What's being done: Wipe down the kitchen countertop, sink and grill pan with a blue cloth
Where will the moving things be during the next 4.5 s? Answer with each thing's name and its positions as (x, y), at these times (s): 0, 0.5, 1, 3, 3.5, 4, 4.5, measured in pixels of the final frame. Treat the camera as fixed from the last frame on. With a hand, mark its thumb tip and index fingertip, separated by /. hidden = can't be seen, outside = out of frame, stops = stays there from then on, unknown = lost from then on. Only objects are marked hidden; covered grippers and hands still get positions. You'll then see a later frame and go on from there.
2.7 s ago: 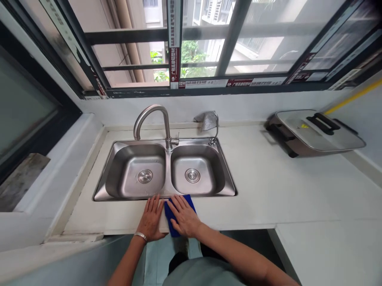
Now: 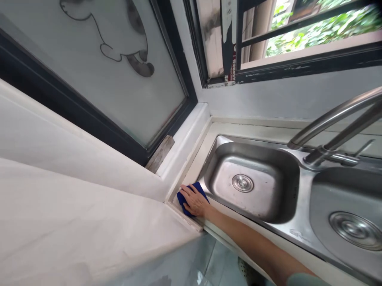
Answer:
blue cloth: (192, 198) (189, 199) (244, 238) outside outside outside hidden
right hand: (184, 204)/(179, 192) (181, 207)/(177, 208) (238, 252)/(226, 243) outside outside outside unknown

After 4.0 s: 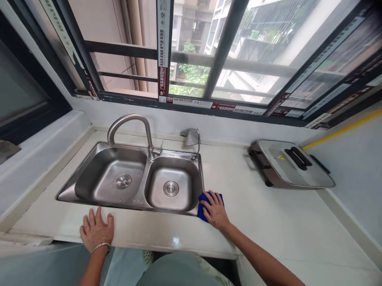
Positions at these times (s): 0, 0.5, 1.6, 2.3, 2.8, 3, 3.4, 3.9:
blue cloth: (209, 207) (225, 224) (206, 152) (205, 163) (205, 180) (205, 170) (206, 158) (214, 182)
right hand: (205, 209)/(200, 202) (224, 228)/(214, 215) (202, 152)/(202, 147) (200, 164)/(199, 160) (200, 182)/(197, 178) (200, 172)/(198, 169) (203, 159)/(202, 153) (211, 185)/(208, 176)

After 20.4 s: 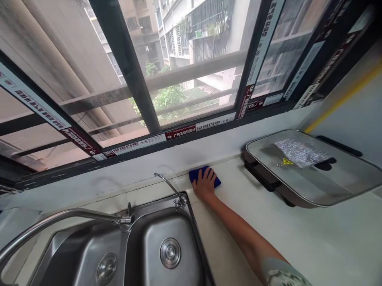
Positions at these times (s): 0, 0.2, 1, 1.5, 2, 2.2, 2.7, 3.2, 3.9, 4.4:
blue cloth: (204, 177) (194, 182) (222, 245) outside outside outside outside outside outside (286, 276)
right hand: (195, 181)/(201, 170) (188, 190)/(186, 178) (217, 251)/(211, 234) outside outside outside outside outside outside (274, 276)/(275, 251)

